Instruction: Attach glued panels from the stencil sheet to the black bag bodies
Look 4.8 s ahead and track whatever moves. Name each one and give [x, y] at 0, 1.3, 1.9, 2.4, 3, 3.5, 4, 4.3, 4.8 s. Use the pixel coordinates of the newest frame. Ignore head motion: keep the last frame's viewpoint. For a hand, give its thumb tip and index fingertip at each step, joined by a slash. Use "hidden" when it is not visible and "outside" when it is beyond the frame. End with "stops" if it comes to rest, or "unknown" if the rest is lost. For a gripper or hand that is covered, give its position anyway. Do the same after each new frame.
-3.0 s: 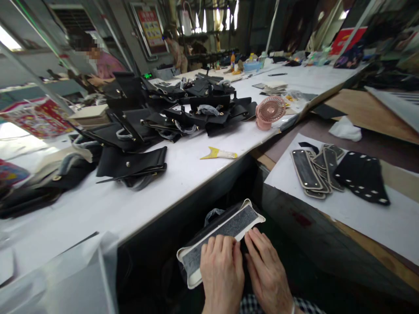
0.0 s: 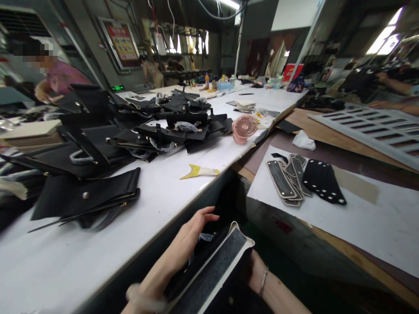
black bag body with grey, white-edged base: hidden [231, 233] [222, 254] [226, 253] [227, 252] [228, 250] [228, 250] [226, 250] [218, 257]
yellow notched scraper tool: [200, 172] [200, 172] [225, 172] [268, 259] [263, 262] [257, 264] [256, 264] [255, 262] [237, 260]
left hand: [200, 212]/[212, 210] [258, 212]/[255, 233] [244, 247]/[252, 247] [249, 248]/[260, 240] [251, 244]/[259, 233] [246, 242]/[260, 231] [245, 240]/[259, 223] [245, 240]/[261, 222] [249, 233]/[256, 220]

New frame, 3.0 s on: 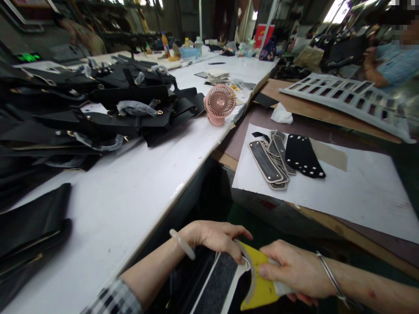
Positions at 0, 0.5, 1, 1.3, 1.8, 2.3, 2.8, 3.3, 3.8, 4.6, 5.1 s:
black bag body with grey, white-edged base: [217, 284] [218, 279] [217, 278] [216, 279] [205, 304] [215, 299] [215, 290] [223, 286] stops
yellow notched scraper tool: [262, 280] [255, 281] [254, 280] [252, 279] [230, 282] outside [249, 247] [226, 237] [212, 231] [237, 223] [232, 227]
left hand: [248, 271]/[252, 238] [241, 267]/[253, 235] [239, 264]/[251, 225] [238, 265]/[253, 225] [243, 254]/[248, 227] [241, 233]/[237, 224] [221, 245]/[229, 238] [218, 250]/[228, 252] [219, 249]/[230, 252] [214, 252]/[201, 224] [214, 252]/[215, 226]
right hand: [261, 271]/[266, 279] [254, 272]/[256, 283] [247, 271]/[254, 285] [248, 271]/[256, 282] [231, 265]/[234, 303] outside [240, 247]/[230, 235] unknown

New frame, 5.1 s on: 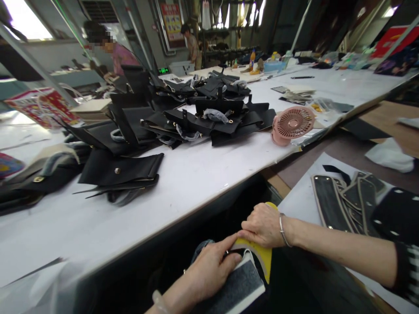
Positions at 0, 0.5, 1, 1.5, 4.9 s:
black bag body with grey, white-edged base: [237, 286] [241, 288] [240, 288] [231, 307] [201, 309]
yellow notched scraper tool: [263, 249] [265, 256] [266, 263] [267, 282] [146, 312]
left hand: [240, 256]/[247, 237] [240, 256]/[249, 256] [240, 257]/[247, 261] [244, 263]/[252, 265] [133, 313]/[148, 298]
right hand: [238, 232]/[252, 233] [239, 235]/[253, 236] [241, 237]/[255, 242] [245, 247]/[258, 258] outside/[142, 299]

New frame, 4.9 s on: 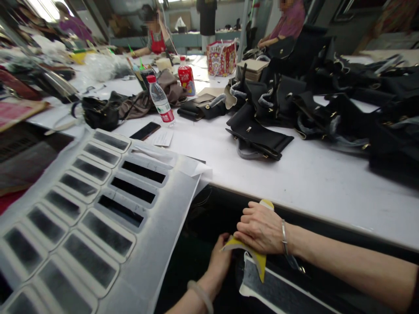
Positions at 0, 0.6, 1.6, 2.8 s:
black bag body with grey, white-edged base: [278, 292] [283, 292] [297, 311] [290, 297]
yellow notched scraper tool: [254, 249] [258, 255] [267, 275] [251, 241]
left hand: [226, 232]/[227, 230] [243, 264]/[245, 265] [246, 258]/[257, 264] [250, 258]/[260, 262]
right hand: [233, 233]/[246, 235] [235, 239]/[248, 238] [245, 253]/[258, 256] [243, 255]/[242, 254]

